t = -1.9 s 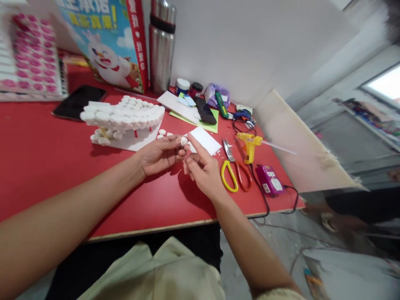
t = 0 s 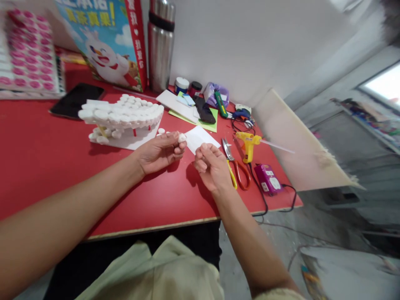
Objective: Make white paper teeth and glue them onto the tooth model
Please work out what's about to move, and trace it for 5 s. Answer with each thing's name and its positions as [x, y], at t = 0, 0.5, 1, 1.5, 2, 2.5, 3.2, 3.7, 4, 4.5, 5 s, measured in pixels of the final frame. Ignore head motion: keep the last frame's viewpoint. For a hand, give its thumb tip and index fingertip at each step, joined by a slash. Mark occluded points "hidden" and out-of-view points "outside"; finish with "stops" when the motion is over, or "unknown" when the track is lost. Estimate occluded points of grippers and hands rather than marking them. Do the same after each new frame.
small white paper tooth: [182, 137] [184, 138] [186, 140] [187, 141] [190, 144] [191, 148] [190, 146] stops
scissors with yellow and red handles: [233, 164] [228, 159] [229, 164] [234, 165] [216, 173] [207, 172] [206, 171] [225, 166] [215, 170] [206, 170] [205, 169]
left hand: [185, 135]/[181, 140] [186, 135]/[184, 138] [186, 142]/[185, 138] [183, 143]/[187, 139] [188, 149]/[188, 142] [194, 153]/[191, 145] [194, 153]/[192, 147] [190, 147]/[194, 144] [191, 147]/[194, 144] [193, 150]/[191, 143] [194, 149]/[191, 144]
right hand: [202, 144]/[204, 154] [224, 156]/[226, 171] [230, 174]/[238, 159] [235, 174]/[236, 161] [201, 184]/[215, 162] [193, 182]/[206, 158] [194, 178]/[206, 158] [210, 168]/[220, 155] [200, 179]/[214, 156] [191, 177]/[206, 155] [191, 175]/[205, 156]

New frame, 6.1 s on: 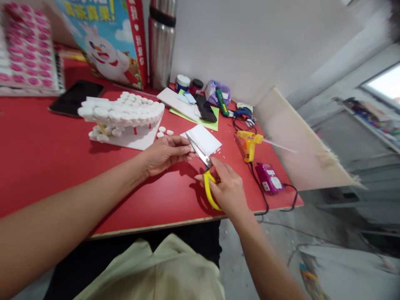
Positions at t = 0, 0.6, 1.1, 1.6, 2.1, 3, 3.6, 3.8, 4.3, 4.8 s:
small white paper tooth: [192, 148] [189, 144] [189, 142] [188, 141] [194, 144] [195, 150] [192, 152] [187, 141] hidden hidden
scissors with yellow and red handles: [209, 170] [237, 165] [231, 167] [229, 167] [227, 166] [227, 161] [232, 162] stops
left hand: [194, 150]/[191, 146] [191, 140]/[191, 146] [188, 141]/[193, 137] [190, 137]/[190, 141] [191, 148]/[196, 137] [196, 154]/[199, 148] [191, 155]/[199, 156] [185, 142]/[190, 140] [163, 138]/[160, 142] [159, 137]/[158, 142]
right hand: [201, 173]/[209, 157] [227, 164]/[234, 157] [224, 165]/[231, 160] [221, 167]/[228, 159] [219, 166]/[228, 159] [218, 153]/[221, 150] [188, 151]/[195, 158] [190, 146]/[195, 159] [179, 133]/[171, 126] [171, 134]/[169, 135]

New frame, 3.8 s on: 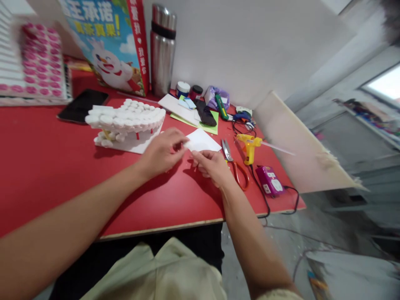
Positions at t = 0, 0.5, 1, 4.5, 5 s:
left hand: [185, 146]/[189, 144] [163, 142]/[161, 146] [159, 141]/[159, 146] unknown
right hand: [190, 149]/[195, 162] [179, 137]/[172, 131] [172, 138]/[169, 139] [216, 170]/[213, 166] [269, 224]/[262, 222]

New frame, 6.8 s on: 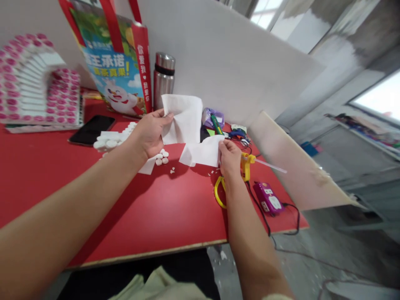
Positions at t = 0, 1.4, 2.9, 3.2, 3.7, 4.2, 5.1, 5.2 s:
white tissue sheet: [183, 119] [173, 137] [178, 148] [183, 158] [188, 175] [193, 173] [197, 170] [198, 171]
left hand: [175, 115]/[177, 110] [166, 134]/[170, 125] [174, 143]/[178, 137] [179, 149]/[185, 146] [184, 154]/[182, 156] [185, 158]/[185, 156] [175, 159]/[183, 154] [175, 158]/[183, 155]
right hand: [220, 140]/[218, 141] [252, 257]/[250, 270] [183, 254]/[188, 214] [244, 245]/[241, 241] [189, 157]/[190, 163] [197, 166]/[196, 160] [208, 158]/[204, 156] [209, 158]/[206, 156]

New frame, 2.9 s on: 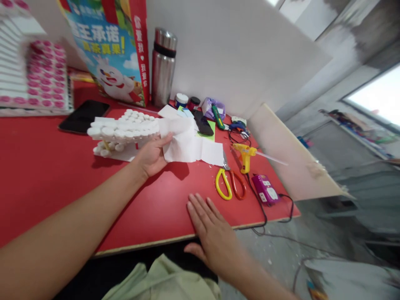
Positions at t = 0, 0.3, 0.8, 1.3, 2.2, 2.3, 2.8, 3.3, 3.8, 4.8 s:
white tissue sheet: [181, 139] [185, 149] [191, 167] [196, 165] [200, 162] [201, 163] [193, 178] [195, 180] [192, 173] [200, 169]
left hand: [176, 133]/[181, 127] [182, 140]/[188, 136] [188, 146]/[184, 147] [189, 150]/[187, 147] [178, 150]/[186, 146] [178, 150]/[186, 146] [192, 154]/[192, 150] [194, 158]/[195, 155] [186, 149]/[189, 141] [191, 149]/[187, 154]
right hand: [186, 242]/[190, 205] [246, 234]/[242, 230] [193, 148]/[192, 155] [201, 158]/[198, 152] [212, 150]/[208, 148] [213, 150]/[209, 148] [190, 151]/[191, 148] [196, 145]/[197, 154] [189, 156]/[190, 158] [196, 148]/[197, 158]

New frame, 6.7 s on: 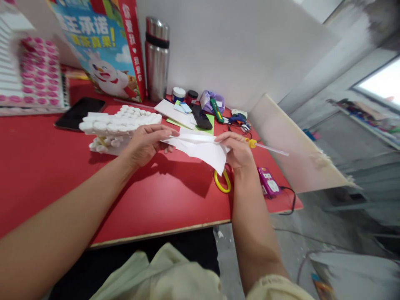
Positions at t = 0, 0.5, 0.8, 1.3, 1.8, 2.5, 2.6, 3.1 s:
white tissue sheet: [200, 148] [191, 166] [191, 163] [197, 156] [199, 170] [201, 170] [201, 172] [208, 173]
left hand: [174, 134]/[175, 135] [180, 150]/[184, 142] [180, 146]/[183, 138] [174, 143]/[180, 140] [173, 140]/[178, 135] [181, 146]/[183, 144] [180, 147]/[183, 145] [183, 149]/[186, 150]
right hand: [220, 143]/[217, 140] [206, 142]/[197, 138] [187, 155]/[186, 153] [198, 149]/[191, 144] [227, 131]/[213, 139] [179, 148]/[179, 155] [177, 152]/[177, 156] [182, 148]/[183, 157]

